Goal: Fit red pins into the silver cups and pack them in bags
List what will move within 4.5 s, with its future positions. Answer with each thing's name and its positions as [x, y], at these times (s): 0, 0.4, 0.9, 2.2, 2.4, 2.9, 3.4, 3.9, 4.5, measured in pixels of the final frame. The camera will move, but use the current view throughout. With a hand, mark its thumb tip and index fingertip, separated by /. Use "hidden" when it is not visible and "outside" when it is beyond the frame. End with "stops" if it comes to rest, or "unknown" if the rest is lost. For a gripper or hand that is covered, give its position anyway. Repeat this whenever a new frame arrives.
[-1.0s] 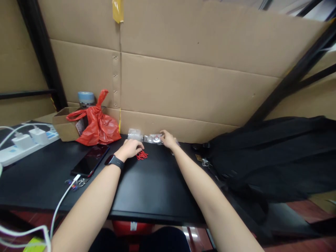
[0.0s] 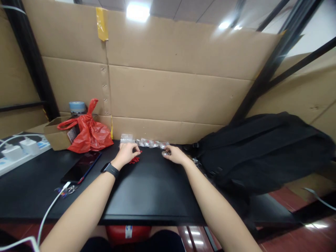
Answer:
silver cup: [165, 153] [166, 152] [148, 147] [149, 149] [149, 152] [155, 162] stops
red pin: [140, 152] [145, 152] [146, 147] [150, 149] [152, 151] [157, 158] stops
silver cup: hidden hidden hidden hidden hidden hidden [166, 153] [155, 147] [150, 148]
left hand: [139, 152]/[139, 152] [145, 152]/[145, 154] [147, 149]/[147, 150] [148, 149]/[149, 149] [144, 147]/[146, 146] [134, 154]/[137, 155] [137, 156]/[137, 157] [149, 152]/[147, 150] [150, 148]/[146, 145]
right hand: [165, 156]/[164, 150] [166, 156]/[164, 149] [148, 155]/[148, 145] [150, 150]/[150, 152] [152, 152]/[153, 155] [160, 155]/[160, 156] [166, 156]/[165, 153] [155, 152]/[155, 143] [150, 155]/[151, 145]

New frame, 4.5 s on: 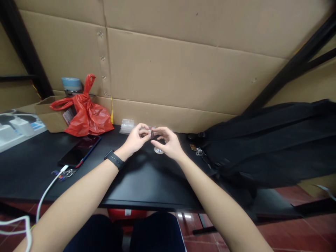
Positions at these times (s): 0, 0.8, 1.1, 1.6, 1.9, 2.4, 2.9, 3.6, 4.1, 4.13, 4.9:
silver cup: [159, 150] [159, 150] [159, 150] [159, 150] [158, 151] [155, 141] [156, 140] stops
red pin: [160, 148] [160, 148] [160, 148] [160, 148] [160, 148] [158, 142] [159, 140] [160, 140] [159, 141] [159, 141] [162, 139]
silver cup: [153, 134] [156, 137] [153, 137] [153, 144] [150, 143] [154, 140] [155, 140] stops
red pin: [150, 133] [153, 137] [152, 137] [151, 144] [148, 142] [151, 141] [151, 140] [152, 141] [152, 141] [152, 141] [154, 140]
left hand: [153, 135]/[149, 131] [153, 138]/[151, 133] [151, 135]/[151, 133] [152, 146]/[152, 146] [148, 142]/[149, 144] [153, 140]/[152, 141] [137, 136]/[136, 140] [127, 140]/[132, 133] [126, 140]/[132, 134] [126, 139]/[132, 134] [126, 133]/[130, 129]
right hand: [152, 143]/[154, 131] [156, 132]/[155, 140] [154, 138]/[156, 142] [155, 142]/[156, 144] [160, 150]/[160, 150] [155, 139]/[156, 138] [154, 143]/[154, 136] stops

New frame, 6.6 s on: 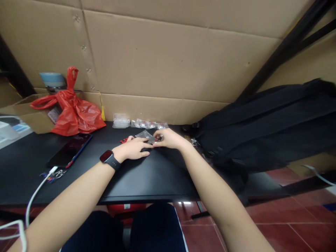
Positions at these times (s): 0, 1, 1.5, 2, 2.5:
left hand: [149, 153]/[153, 148] [146, 153]/[152, 150] [144, 144]/[143, 142] [143, 139]/[139, 138] [142, 140]/[145, 133]
right hand: [155, 146]/[154, 140] [151, 138]/[150, 135] [153, 146]/[149, 140] [151, 138]/[152, 137] [151, 141]/[147, 134]

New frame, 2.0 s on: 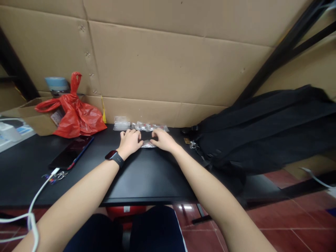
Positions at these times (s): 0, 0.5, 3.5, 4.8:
silver cup: hidden hidden [162, 137] [143, 134]
left hand: [143, 141]/[140, 141] [142, 142]/[146, 135] [218, 185]/[237, 187] [126, 145]/[127, 145]
right hand: [151, 141]/[152, 139] [151, 143]/[147, 137] [162, 139]/[161, 134] [144, 139]/[143, 133]

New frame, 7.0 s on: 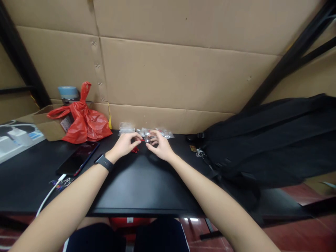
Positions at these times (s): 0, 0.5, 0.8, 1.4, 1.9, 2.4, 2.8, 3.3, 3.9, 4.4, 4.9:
silver cup: [147, 139] [146, 139] [145, 138] [146, 138] [148, 138] [149, 150] [151, 152] stops
red pin: [142, 140] [143, 139] [143, 139] hidden hidden [151, 146] stops
silver cup: hidden hidden hidden hidden hidden hidden hidden [161, 145] [147, 138] stops
red pin: hidden hidden hidden hidden hidden hidden hidden [130, 149] [144, 139] stops
left hand: [141, 141]/[142, 140] [143, 139]/[144, 140] [143, 139]/[146, 140] [144, 140]/[145, 139] [145, 140]/[146, 142] [137, 138]/[140, 138] [129, 148]/[131, 147] [130, 151]/[129, 152] [145, 141]/[145, 141] stops
right hand: [147, 146]/[149, 134] [144, 145]/[148, 135] [144, 145]/[147, 136] [144, 142]/[149, 137] [148, 139]/[148, 142] [151, 145]/[152, 148] [157, 146]/[158, 145] [161, 148]/[160, 143] [148, 146]/[149, 135] [146, 146]/[149, 135] [149, 140]/[148, 143]

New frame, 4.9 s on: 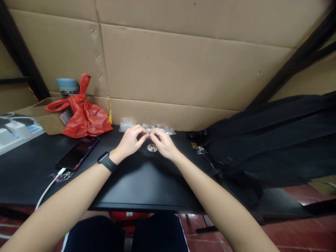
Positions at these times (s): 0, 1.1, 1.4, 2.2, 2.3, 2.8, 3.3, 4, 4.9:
silver cup: [152, 148] [150, 148] [149, 139] [149, 139] [150, 139] [159, 137] [160, 136] [164, 132] [165, 144]
red pin: [152, 145] [152, 145] [151, 139] [152, 140] [153, 140] [161, 137] [163, 137] [166, 133] [168, 145]
silver cup: [149, 134] [144, 138] [145, 137] [147, 139] [149, 139] [157, 137] [158, 136] [162, 132] [163, 144]
red pin: [147, 134] [141, 138] [143, 137] [145, 140] [146, 140] hidden hidden hidden hidden
small clear plastic bag: hidden hidden hidden hidden hidden hidden [126, 126] [139, 126] [155, 143]
left hand: [148, 135]/[146, 137] [141, 137]/[142, 139] [142, 137]/[142, 139] [147, 140]/[148, 142] [146, 139]/[146, 141] [128, 135]/[130, 134] [128, 136]/[131, 133] [140, 133]/[141, 130] [154, 158]/[157, 150]
right hand: [150, 135]/[149, 139] [152, 147]/[150, 146] [152, 140]/[151, 142] [147, 143]/[147, 135] [148, 144]/[148, 136] [157, 141]/[156, 136] [158, 140]/[158, 134] [162, 136]/[161, 130] [163, 153]/[162, 146]

